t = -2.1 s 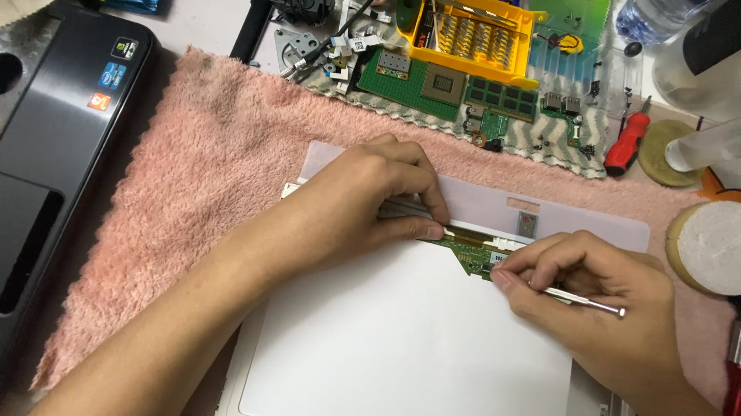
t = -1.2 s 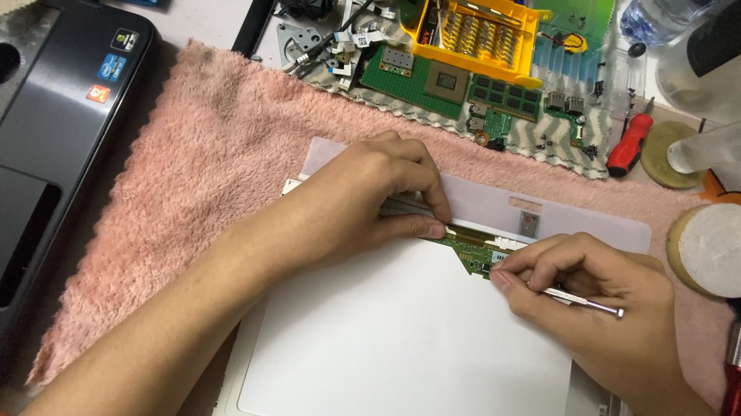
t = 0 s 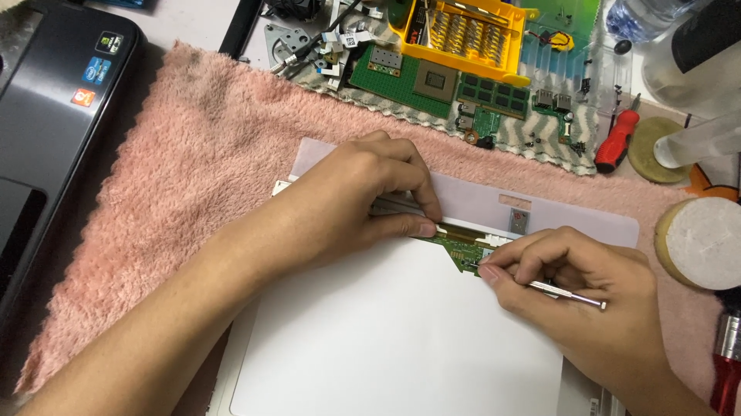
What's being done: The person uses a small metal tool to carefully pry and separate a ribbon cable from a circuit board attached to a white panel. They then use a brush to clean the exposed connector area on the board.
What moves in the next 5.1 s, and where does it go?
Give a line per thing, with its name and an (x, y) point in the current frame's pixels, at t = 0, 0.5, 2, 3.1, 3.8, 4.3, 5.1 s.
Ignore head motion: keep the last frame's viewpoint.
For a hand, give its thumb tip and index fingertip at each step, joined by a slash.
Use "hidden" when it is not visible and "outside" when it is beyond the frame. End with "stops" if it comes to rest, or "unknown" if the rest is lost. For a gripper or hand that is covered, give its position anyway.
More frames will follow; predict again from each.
small silver precision screwdriver: (543, 287) (546, 285) (584, 254) (558, 271) (550, 273) (543, 271) (543, 271)
left hand: (437, 235)/(435, 223) (435, 235)/(435, 222) (446, 223)/(445, 213) (451, 222)/(450, 211) (446, 230)/(445, 222) (447, 236)/(444, 226) (446, 237)/(444, 225)
right hand: (487, 279)/(517, 287) (490, 277)/(519, 285) (511, 257)/(554, 237) (493, 262)/(547, 267) (495, 264)/(536, 277) (489, 259)/(529, 276) (488, 259)/(528, 275)

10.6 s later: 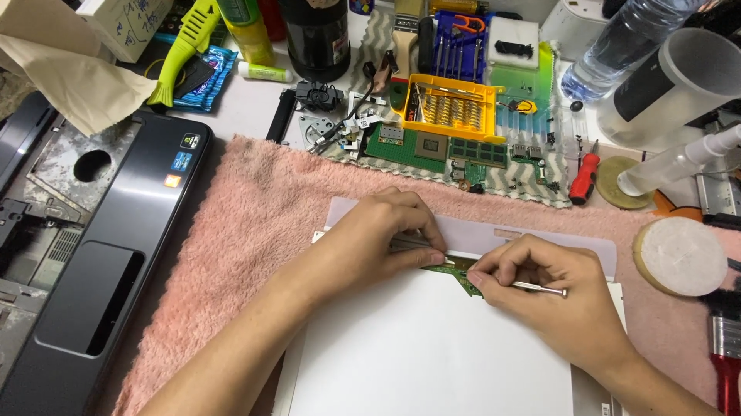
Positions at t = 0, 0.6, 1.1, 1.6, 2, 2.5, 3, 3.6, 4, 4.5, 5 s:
small silver precision screwdriver: (520, 284) (524, 284) (522, 285) (525, 287) (525, 286) (532, 286) (528, 285) (538, 284) (584, 249) (448, 225) (440, 260)
left hand: (444, 262)/(443, 252) (445, 262)/(445, 254) (450, 264)/(448, 253) (450, 263)/(448, 254) (450, 264)/(448, 254) (412, 261)/(419, 245) (355, 251)/(368, 229) (340, 238)/(357, 230) (331, 244)/(351, 226) (324, 246)/(346, 227) (329, 250)/(350, 225)
right hand: (477, 282)/(507, 290) (478, 282)/(511, 292) (478, 283)/(510, 290) (482, 283)/(513, 291) (481, 282)/(514, 292) (487, 282)/(520, 291) (484, 280)/(515, 291) (493, 281)/(527, 289) (563, 220)/(528, 262) (421, 235)/(411, 230) (407, 269)/(422, 269)

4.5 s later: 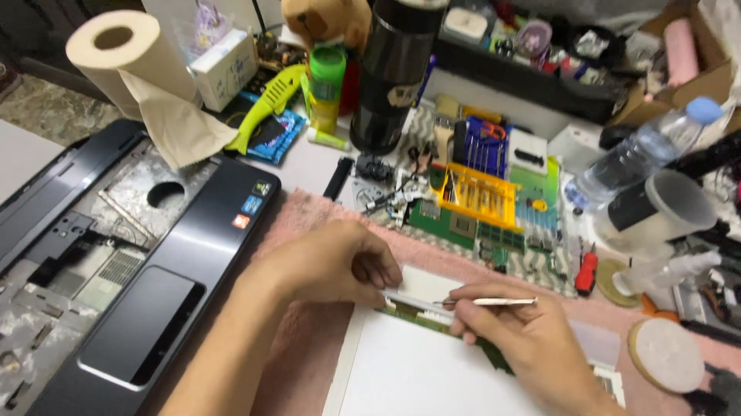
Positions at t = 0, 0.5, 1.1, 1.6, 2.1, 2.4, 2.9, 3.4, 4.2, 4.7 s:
small silver precision screwdriver: (485, 302) (471, 332) (474, 332) (465, 330) (465, 332) (465, 331) (462, 332) stops
right hand: (461, 306)/(449, 301) (439, 336)/(454, 339) (438, 334)/(466, 345) (429, 329)/(451, 336) (429, 326)/(454, 339) (426, 329)/(453, 340) (424, 331)/(446, 341) (425, 332)/(446, 340) (426, 332)/(446, 342) (422, 330)/(437, 339)

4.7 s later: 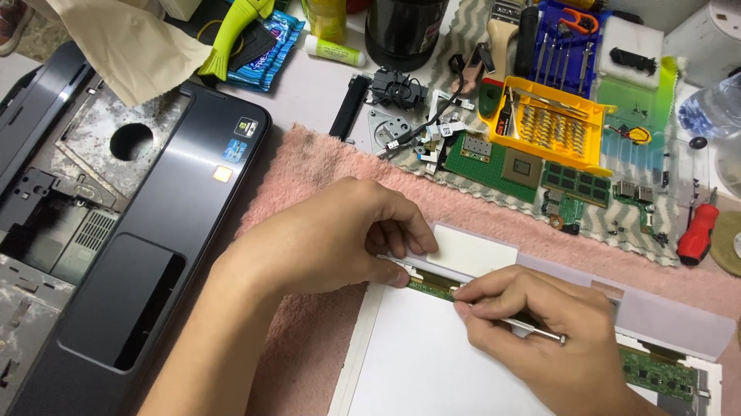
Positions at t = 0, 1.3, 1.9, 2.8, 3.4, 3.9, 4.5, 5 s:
small silver precision screwdriver: (511, 320) (502, 318) (502, 318) (501, 316) (499, 317) stops
right hand: (460, 313)/(479, 328) (456, 315)/(475, 328) (454, 313)/(475, 328) (453, 311)/(469, 322) (452, 312)/(465, 322) stops

